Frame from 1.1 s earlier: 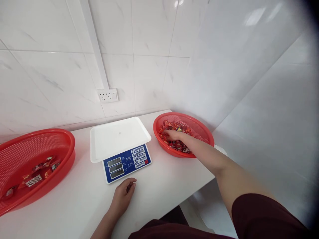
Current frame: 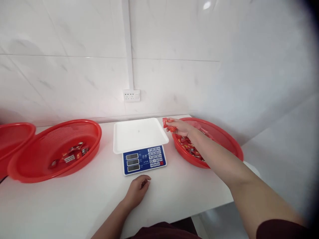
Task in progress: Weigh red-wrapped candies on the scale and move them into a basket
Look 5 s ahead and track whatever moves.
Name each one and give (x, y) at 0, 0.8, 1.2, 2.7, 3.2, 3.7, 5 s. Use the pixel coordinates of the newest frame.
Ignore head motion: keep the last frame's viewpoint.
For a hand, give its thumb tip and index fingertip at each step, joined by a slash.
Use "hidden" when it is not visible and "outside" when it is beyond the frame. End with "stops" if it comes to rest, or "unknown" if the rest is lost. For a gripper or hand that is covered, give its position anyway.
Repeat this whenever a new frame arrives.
small red-wrapped candy: (169, 125) (135, 141) stops
right hand: (165, 124)/(163, 124) (143, 127)/(142, 128) (149, 130)/(144, 124) (203, 139)/(196, 134) unknown

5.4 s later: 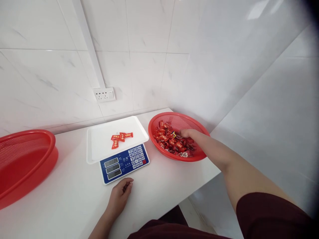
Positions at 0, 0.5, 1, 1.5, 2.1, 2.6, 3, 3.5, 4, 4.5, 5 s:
dark red packet with white label: hidden hidden (122, 126) (113, 136) stops
red packet with black-and-white print: hidden hidden hidden hidden hidden hidden hidden (132, 181) (135, 185) (130, 182) (113, 133)
left hand: (132, 184)/(133, 181) (132, 184)/(134, 182) (130, 186)/(133, 184) (130, 187)/(133, 184) (131, 185)/(134, 182) (131, 184)/(133, 182) (131, 185)/(134, 184) (134, 181)/(135, 169) (139, 191)/(135, 179) (124, 183)/(124, 184) (108, 135)/(108, 139)

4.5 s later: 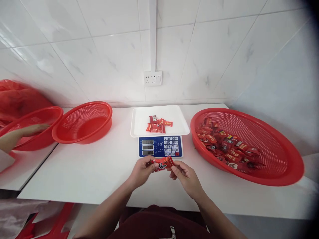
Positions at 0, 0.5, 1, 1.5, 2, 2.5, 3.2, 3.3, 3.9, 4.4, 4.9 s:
small red-wrapped candy: (149, 128) (149, 128) (149, 128) (149, 128) (149, 128) (149, 127) (145, 127) (152, 129) (162, 153) (172, 174) (163, 174)
red packet with black-and-white print: (162, 164) (156, 116) (159, 119) stops
left hand: (158, 162)/(157, 163) (152, 116)/(150, 119) (143, 144)/(142, 147) (154, 169)/(155, 173) (152, 151)/(154, 152) (151, 126)/(150, 125) (148, 129)/(150, 125) (153, 131)/(155, 127) (164, 131)/(165, 116) (168, 177)/(178, 157) (163, 179)/(161, 156)
right hand: (172, 167)/(168, 165) (172, 176)/(167, 172) (172, 176)/(168, 173) (172, 176)/(167, 173) (171, 176)/(167, 174) (173, 176)/(168, 174) (173, 177)/(167, 174) (173, 177)/(168, 175) (173, 176)/(168, 174) (173, 174)/(169, 165) (164, 175)/(164, 178)

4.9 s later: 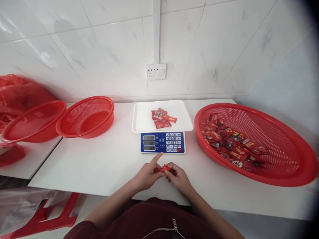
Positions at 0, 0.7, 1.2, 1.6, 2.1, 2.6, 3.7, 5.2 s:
red perforated plastic basket: (86, 118) (86, 118) (86, 117) (93, 127) stops
small red-wrapped candy: (164, 169) (163, 173) (162, 176) (162, 176) (161, 177) (160, 175) (159, 178) (159, 178)
dark red packet with white label: (155, 114) (155, 114) (155, 114) (155, 114) (155, 114) (155, 114) (155, 114) (144, 114)
left hand: (163, 174)/(162, 152) (166, 178)/(170, 164) (105, 126)/(98, 120) (103, 139)/(102, 146) (119, 119)/(117, 114) (140, 93)/(141, 94) (119, 109)/(118, 101) (143, 115)/(147, 110)
right hand: (164, 171)/(165, 173) (165, 170)/(166, 180) (165, 169)/(167, 178) (164, 169)/(166, 178) (163, 170)/(166, 179) (163, 170)/(166, 178) (161, 172)/(164, 180) (161, 173)/(164, 180)

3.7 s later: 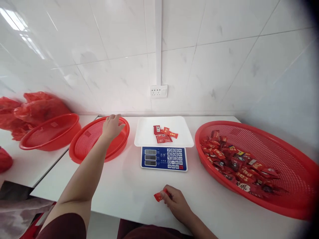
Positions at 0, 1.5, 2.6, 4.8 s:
flat red snack packet: (164, 139) (164, 139) (129, 129) hidden
dark red packet with white label: (157, 129) (147, 129) hidden (114, 139)
left hand: (124, 123)/(124, 116) (146, 129)/(150, 125) (135, 132)/(134, 129) (171, 137)/(173, 133)

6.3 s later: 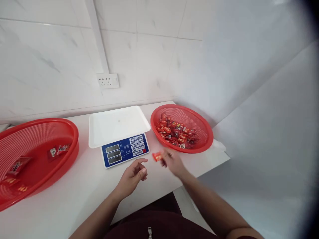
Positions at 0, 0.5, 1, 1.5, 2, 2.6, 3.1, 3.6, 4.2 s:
handful of red-wrapped candies: hidden hidden hidden hidden (172, 122) (165, 110) (127, 161) (122, 165) (118, 168)
small red-wrapped candy: hidden hidden hidden hidden hidden hidden hidden (120, 156) (113, 122)
left hand: (147, 169)/(148, 163) (149, 176)/(151, 173) (147, 174)/(150, 173) (147, 174)/(150, 172) (146, 175)/(149, 173) (146, 171)/(148, 166) (122, 150)/(134, 153) (119, 154)/(125, 154) (116, 157)/(119, 157)
right hand: (161, 149)/(161, 159) (160, 132)/(157, 122) (175, 122)/(173, 120) (170, 135)/(165, 129) (170, 127)/(167, 123) (164, 113)/(163, 107) (126, 172)/(115, 149) (127, 162)/(117, 149) (116, 153)/(111, 145)

